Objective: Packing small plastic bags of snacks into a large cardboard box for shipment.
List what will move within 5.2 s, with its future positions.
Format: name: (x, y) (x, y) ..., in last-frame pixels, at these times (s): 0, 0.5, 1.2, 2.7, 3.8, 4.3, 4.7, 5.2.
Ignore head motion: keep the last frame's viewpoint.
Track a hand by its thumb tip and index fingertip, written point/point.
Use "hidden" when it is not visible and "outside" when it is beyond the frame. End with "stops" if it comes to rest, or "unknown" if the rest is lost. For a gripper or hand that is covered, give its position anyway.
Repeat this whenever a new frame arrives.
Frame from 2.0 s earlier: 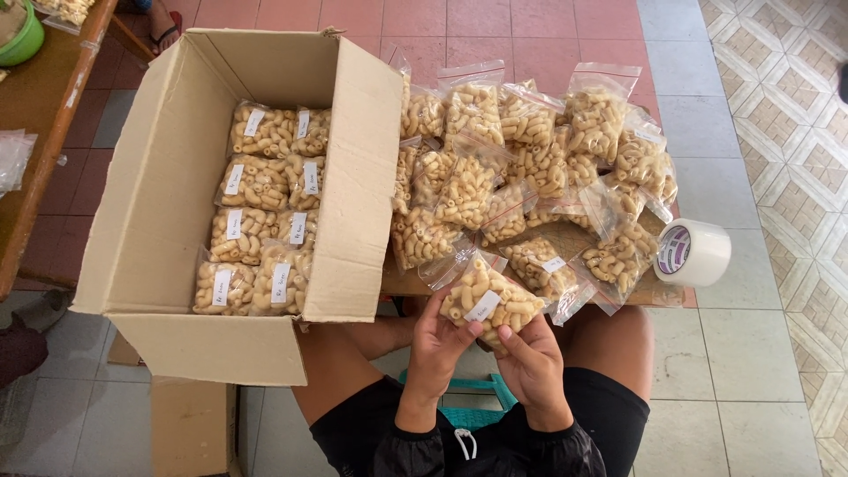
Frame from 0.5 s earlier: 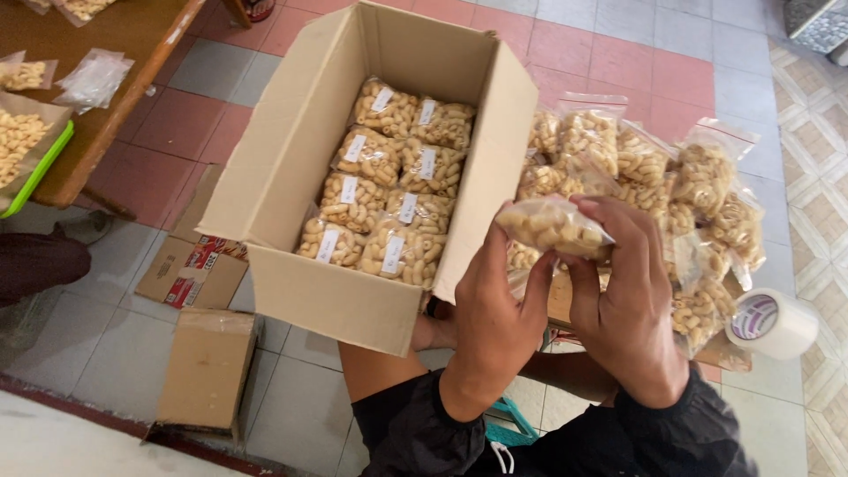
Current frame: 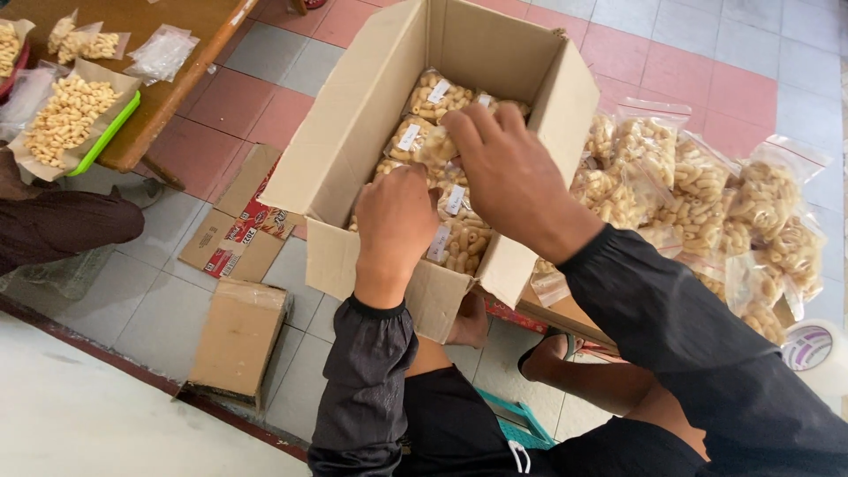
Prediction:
labeled clear bag of macaroni snacks: (524, 216) (466, 205) (460, 203) (464, 201) (464, 203) (463, 201) (464, 200) (471, 194)
left hand: (435, 194)/(422, 185) (426, 224)/(427, 228) (437, 228)/(426, 215) (443, 208)/(444, 197) (459, 234)/(448, 196) (467, 239)/(448, 200) (464, 238)/(448, 200) (462, 244)/(443, 211)
right hand: (461, 154)/(453, 130) (446, 189)/(467, 169) (454, 188)/(451, 182) (470, 228)/(458, 178) (487, 242)/(456, 186) (487, 242)/(454, 186) (487, 241)/(451, 177) (456, 201)/(446, 169)

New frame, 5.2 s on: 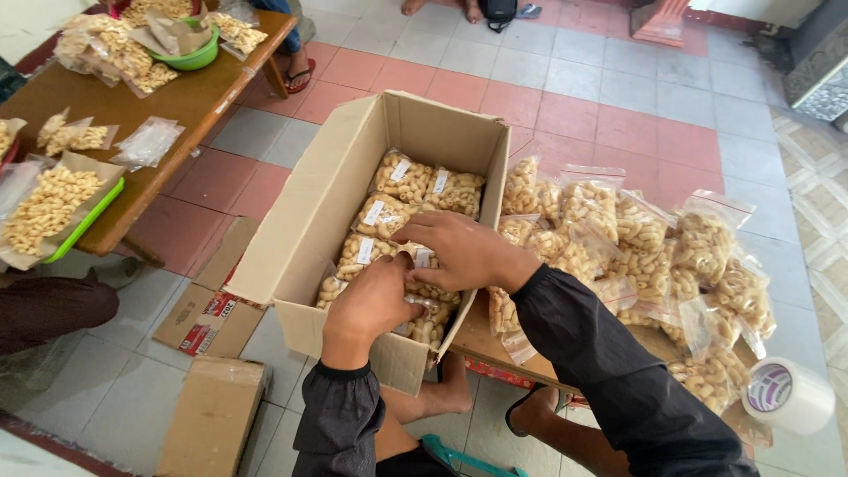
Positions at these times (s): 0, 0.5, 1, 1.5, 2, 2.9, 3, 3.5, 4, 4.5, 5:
labeled clear bag of macaroni snacks: hidden hidden (637, 369) (637, 369) (641, 371) (610, 360) (598, 357) (592, 355) (615, 369) (599, 391) (588, 393)
left hand: (425, 312)/(406, 281) (426, 309)/(406, 280) (438, 268)/(403, 225) (590, 357)/(581, 327) (577, 388)/(571, 367) (612, 407)/(589, 358) (608, 408)/(589, 370) (585, 388)/(537, 329) (608, 386)/(598, 342) (583, 360)/(592, 368) (558, 362)/(566, 361)
right hand: (412, 275)/(402, 245) (422, 274)/(426, 265) (525, 301)/(519, 276) (688, 382)/(690, 375) (615, 403)/(659, 360) (642, 389)/(627, 369) (630, 382)/(617, 364) (604, 384)/(631, 347) (625, 408)/(632, 373) (594, 390)/(609, 378) (611, 378)/(608, 360)

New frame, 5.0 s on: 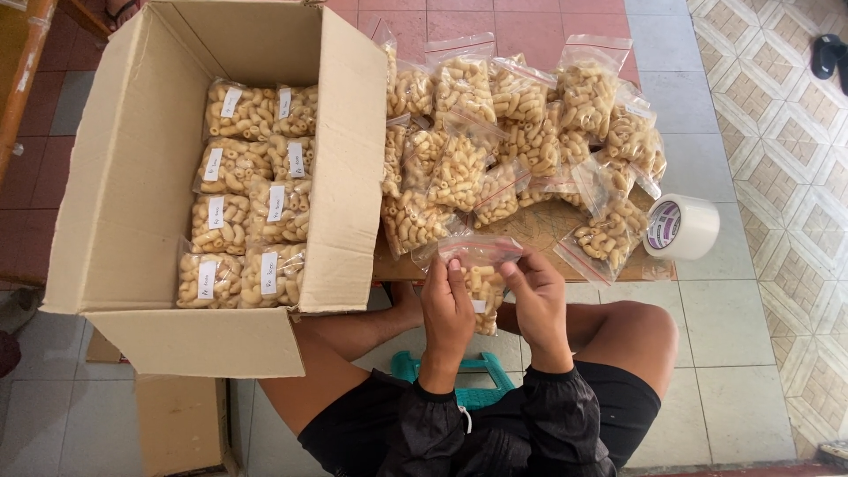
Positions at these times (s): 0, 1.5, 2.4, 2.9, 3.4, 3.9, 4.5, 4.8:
right hand: (501, 265)/(498, 247) (497, 268)/(504, 253) (465, 272)/(475, 263) (506, 255)/(502, 252) (509, 255)/(504, 254) (500, 262)/(525, 250) (511, 261)/(518, 251) (505, 265)/(512, 259)

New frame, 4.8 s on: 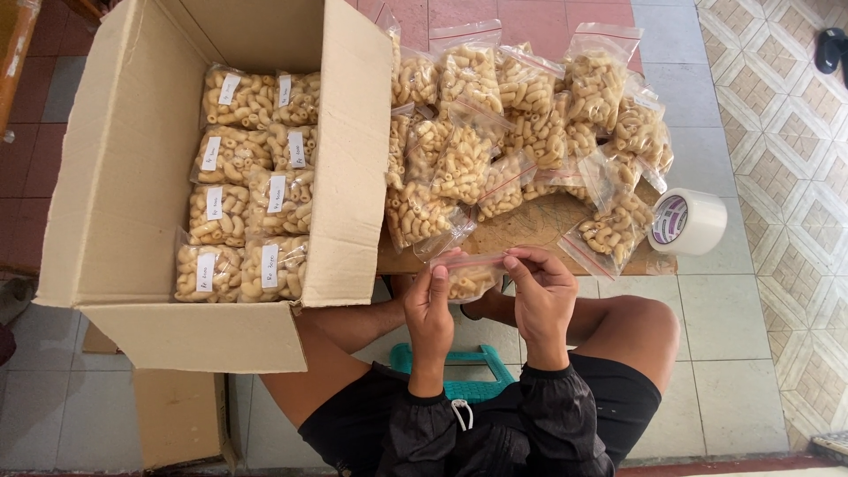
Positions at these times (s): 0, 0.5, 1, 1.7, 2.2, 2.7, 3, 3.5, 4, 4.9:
labeled clear bag of macaroni snacks: (470, 280) (471, 289) (478, 292) (458, 308) (464, 295) (506, 264) (506, 260) (492, 248) (295, 204) (217, 264)
left hand: (441, 267)/(459, 253) (439, 272)/(456, 261) (454, 271)/(462, 267) (434, 266)/(423, 246) (432, 249)/(431, 233) (479, 274)/(483, 241) (486, 306)/(473, 237) (447, 300)/(407, 240) (197, 338)/(150, 285) (106, 244)/(75, 205)
right hand: (509, 259)/(517, 253) (511, 263)/(515, 255) (519, 255)/(526, 248) (455, 296)/(449, 279) (454, 330)/(455, 250) (504, 292)/(540, 228) (512, 280)/(544, 223) (488, 306)/(543, 213) (310, 255)/(263, 153) (204, 280)/(204, 244)

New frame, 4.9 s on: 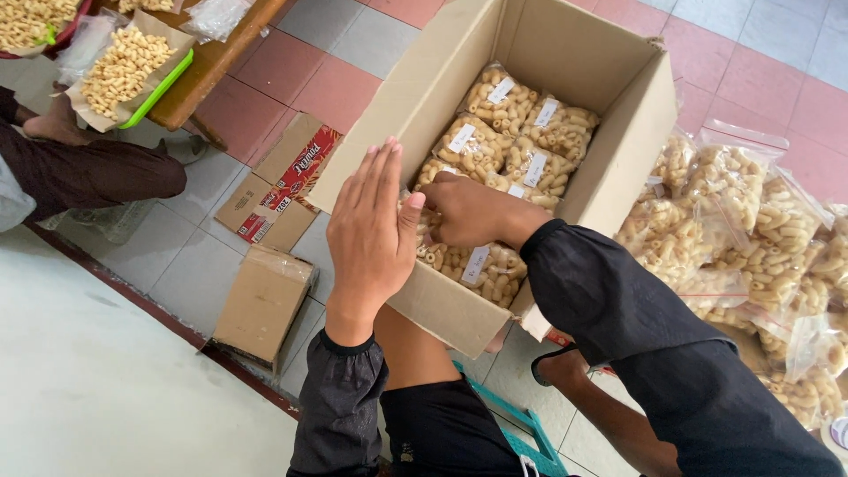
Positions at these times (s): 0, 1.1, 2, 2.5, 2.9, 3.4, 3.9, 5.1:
clear zip bag of macaroni snacks: (799, 395) (799, 395) (799, 395) (799, 395) (799, 395) (799, 395) (803, 402) (747, 413)
left hand: (421, 197)/(402, 151) (408, 199)/(404, 151) (408, 205)/(407, 157) (404, 213)/(408, 154) (413, 209)/(408, 158) (516, 253)/(519, 201) (755, 409)/(790, 376) (754, 440)/(773, 408)
right hand: (421, 247)/(430, 215) (429, 234)/(426, 232) (417, 237)/(421, 234) (419, 213)/(428, 211) (565, 294)/(562, 295) (770, 402)/(758, 404) (820, 443)/(806, 442) outside

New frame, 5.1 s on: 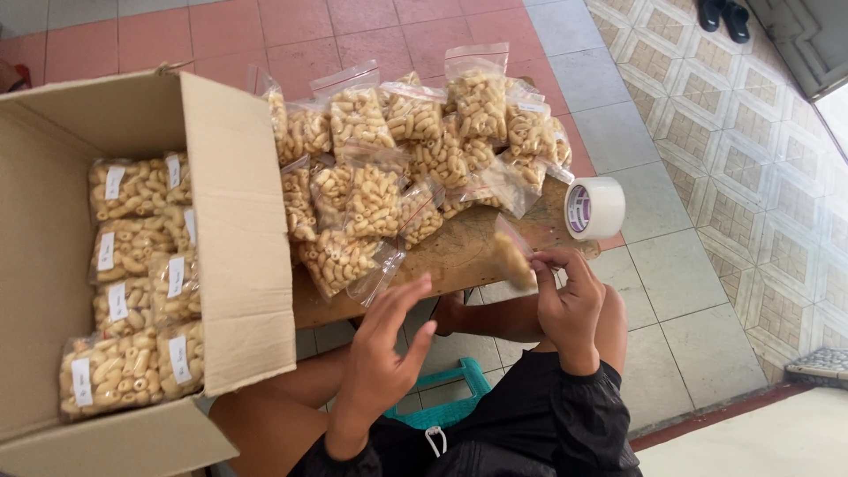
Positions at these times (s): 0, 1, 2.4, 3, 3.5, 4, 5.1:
clear zip bag of macaroni snacks: (514, 260) (441, 308) (441, 313) (441, 316) (445, 317) (437, 316) (432, 310)
left hand: (432, 322)/(432, 286) (396, 295)/(408, 298) (395, 301)/(402, 286) (394, 308)/(409, 292) (403, 313)/(412, 298) (416, 309)/(401, 289) (399, 308)/(408, 309)
right hand: (539, 259)/(534, 261) (455, 291)/(449, 284) (431, 307)/(444, 284) (428, 306)/(441, 288) (433, 305)/(448, 288) (461, 288)/(463, 285) (432, 299)/(452, 268)

